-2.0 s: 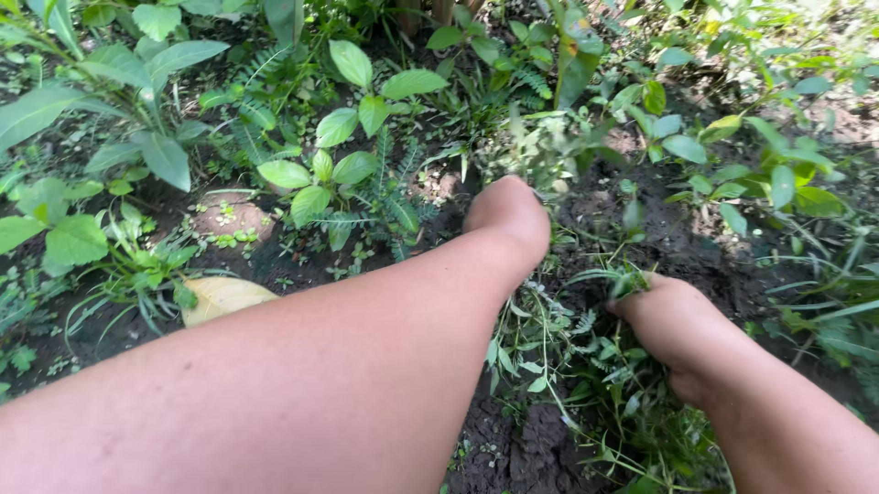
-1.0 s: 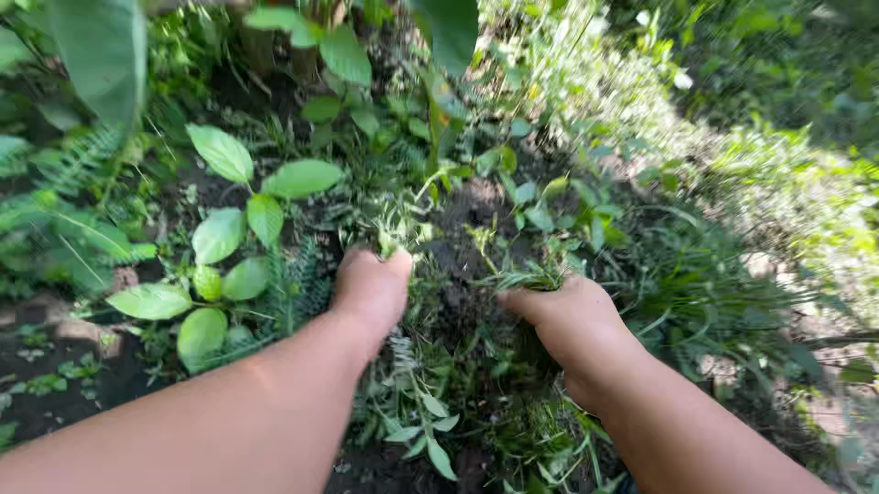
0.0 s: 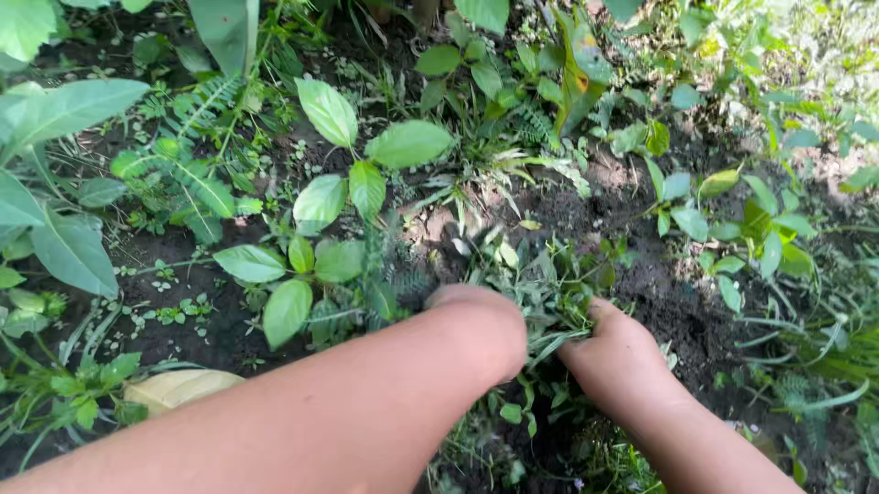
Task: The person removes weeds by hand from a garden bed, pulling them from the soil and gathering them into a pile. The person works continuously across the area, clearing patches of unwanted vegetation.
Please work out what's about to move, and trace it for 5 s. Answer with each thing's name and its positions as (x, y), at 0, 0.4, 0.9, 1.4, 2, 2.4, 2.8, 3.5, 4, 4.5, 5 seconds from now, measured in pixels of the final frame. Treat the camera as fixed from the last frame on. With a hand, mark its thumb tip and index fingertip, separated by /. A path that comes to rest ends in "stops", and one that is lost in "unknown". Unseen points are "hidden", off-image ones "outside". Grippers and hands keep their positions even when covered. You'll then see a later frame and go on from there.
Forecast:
large bunch of weeds: (536, 316) (476, 377) (447, 380) (454, 382) (595, 439) outside outside hidden (504, 483) outside outside
left hand: (520, 393)/(487, 353) (490, 337)/(479, 342) (495, 291)/(483, 304) (496, 305)/(488, 311) (743, 434)/(629, 346) (611, 464)/(568, 427) outside/(655, 427) unknown
right hand: (557, 340)/(570, 315) (500, 383)/(519, 290) (464, 412)/(483, 369) (491, 399)/(496, 334) (760, 355)/(666, 315) outside/(706, 440) outside unknown

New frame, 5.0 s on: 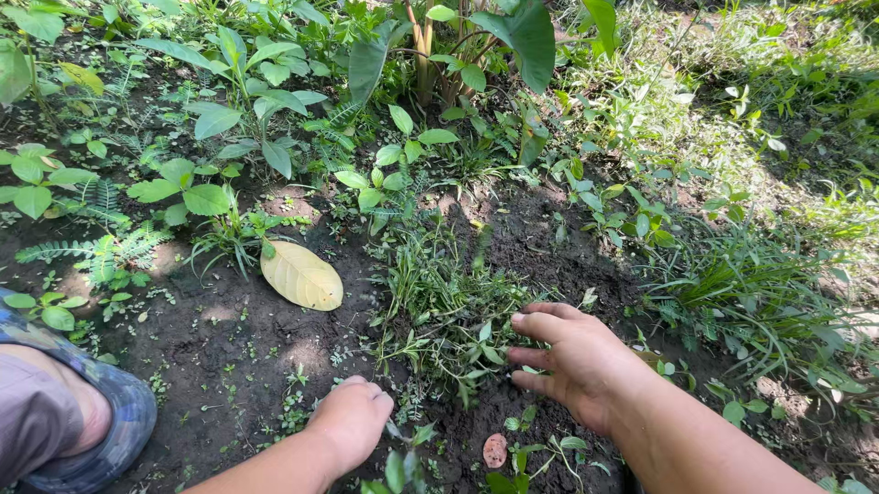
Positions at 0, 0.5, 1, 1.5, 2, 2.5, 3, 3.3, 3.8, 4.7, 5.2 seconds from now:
large bunch of weeds: (442, 313) (442, 313) (445, 316) (434, 295) stops
left hand: (378, 407)/(379, 405) (338, 308)/(348, 331) (417, 311)/(426, 303) (415, 329)/(432, 325) (250, 269)/(274, 264) (46, 291)/(93, 295) (53, 300)/(84, 290) (160, 242)/(177, 239) (384, 209)/(339, 202) (399, 275)/(361, 264) (389, 289)/(356, 270)
right hand: (518, 313)/(523, 307) (520, 320)/(511, 324) (512, 312)/(506, 313) (494, 310)/(487, 309) (386, 251)/(379, 231) (291, 282)/(290, 274) (242, 193)/(254, 198) (347, 245)/(364, 245) (455, 229)/(514, 226) (515, 256)/(538, 267) (533, 273)/(529, 278)

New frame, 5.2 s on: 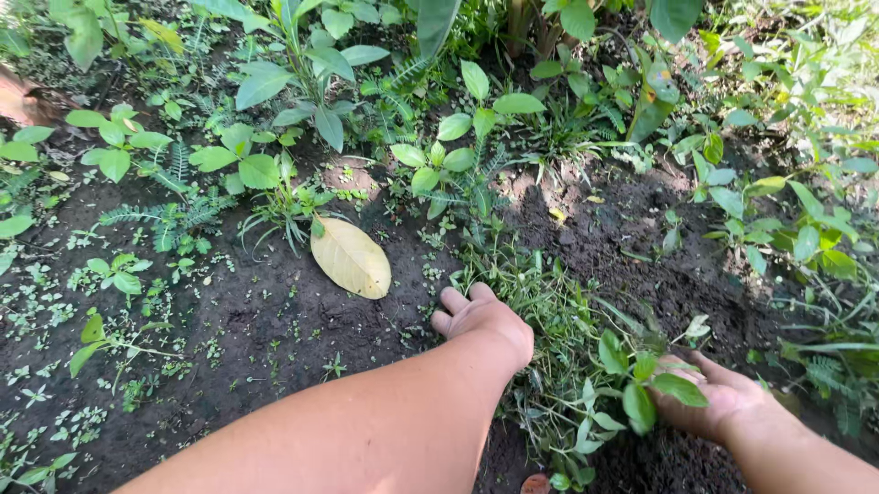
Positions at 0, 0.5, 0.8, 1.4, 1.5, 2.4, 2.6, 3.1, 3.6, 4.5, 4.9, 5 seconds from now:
large bunch of weeds: (549, 343) (549, 343) (549, 343) (549, 343) (585, 357) (553, 373) (539, 341) (455, 219) (43, 214) outside outside outside
left hand: (514, 342)/(477, 297) (519, 331)/(485, 286) (532, 342)/(506, 274) (547, 333)/(512, 272) (566, 334)/(495, 258) (492, 361)/(506, 323) (504, 344)/(475, 290) (501, 186)/(518, 220) (3, 197)/(37, 190) outside outside unknown
right hand: (696, 351)/(692, 361) (680, 334)/(666, 346) (645, 317)/(640, 336) (662, 346)/(649, 362) (663, 341)/(647, 361) (623, 365)/(611, 382) (593, 365)/(594, 380) (484, 226)/(458, 224) outside/(58, 204) outside outside outside

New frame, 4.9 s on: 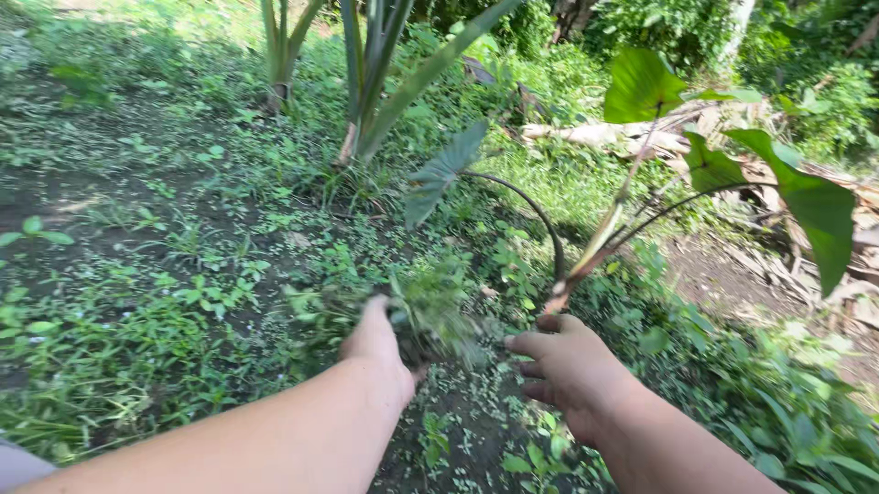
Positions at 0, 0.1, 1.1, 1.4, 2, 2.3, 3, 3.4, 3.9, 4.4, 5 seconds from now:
large bunch of weeds: (398, 318) (330, 297) hidden hidden hidden hidden hidden hidden hidden hidden hidden
left hand: (396, 294)/(398, 314) (348, 265)/(337, 307) (748, 439)/(720, 453) outside outside outside outside outside outside outside outside
right hand: (506, 339)/(529, 324) (494, 323)/(515, 311) outside outside outside outside outside outside outside outside outside

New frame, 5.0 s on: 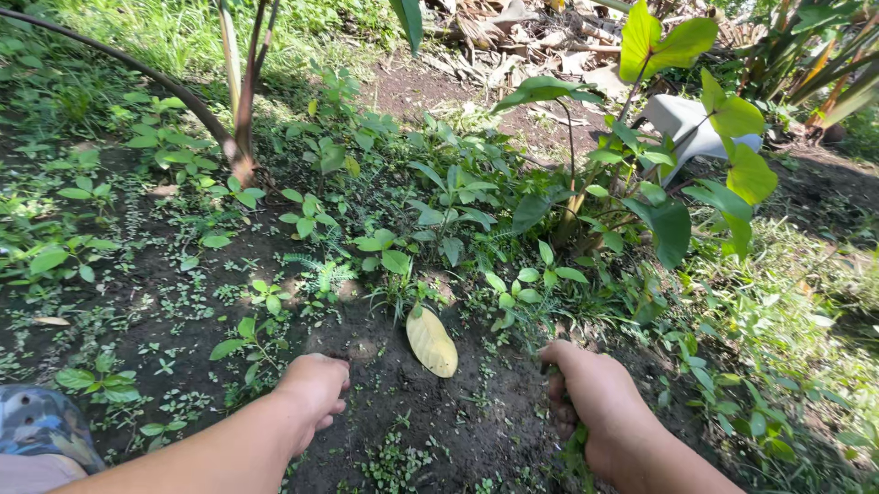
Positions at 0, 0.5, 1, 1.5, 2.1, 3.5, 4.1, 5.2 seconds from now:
yellow leaf: (431, 340) (431, 340) (431, 340) (431, 340) (431, 340) (425, 335) hidden (369, 303)
small bunch of leafy weeds: (574, 446) (563, 442) (559, 394) (522, 388) (539, 364) (472, 281) (423, 269) (414, 303)
left hand: (346, 368)/(351, 372) (369, 370)/(374, 376) (365, 356)/(371, 363) (384, 332)/(390, 329) (457, 305)/(460, 304) (404, 274)/(399, 285) (421, 274)/(413, 289) (246, 363)/(222, 358)
right hand: (548, 348)/(557, 375) (538, 365)/(535, 367) (541, 332)/(535, 325) (500, 331)/(495, 331) (539, 331)/(542, 327) (458, 270)/(457, 288) (424, 303)/(428, 284) (396, 299)/(392, 304)

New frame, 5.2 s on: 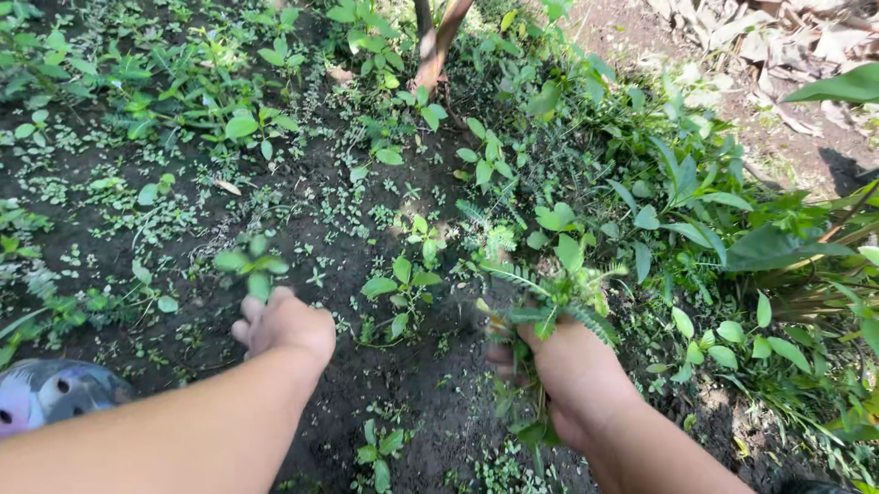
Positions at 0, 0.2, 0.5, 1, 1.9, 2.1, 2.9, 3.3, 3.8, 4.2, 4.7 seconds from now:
yellow leaf: (488, 310) (482, 322) (519, 337) (539, 362) (509, 303) (508, 302) (619, 347) (598, 353) (590, 388) (592, 374) (598, 378)
small bunch of leafy weeds: (547, 329) (551, 337) (575, 351) (645, 377) (616, 322) (586, 312) (662, 305) (635, 312) (622, 320) (623, 314) (630, 314)
left hand: (317, 317)/(293, 300) (329, 329)/(320, 312) (381, 319)/(383, 310) (514, 339)/(517, 331) (504, 297)/(508, 248) (547, 271)/(556, 242) (466, 286)/(465, 290) (491, 289)/(472, 253) (500, 244)/(490, 250) (528, 275)/(519, 257) (538, 267)/(536, 273)
right hand: (526, 317)/(515, 318) (528, 327)/(523, 327) (544, 354)/(545, 343) (619, 378)/(623, 359) (587, 339)/(574, 320) (558, 332)/(560, 305) (644, 306)/(632, 289) (623, 316)/(609, 315) (605, 306)/(595, 310) (607, 311)/(601, 308) (608, 318)/(608, 311)

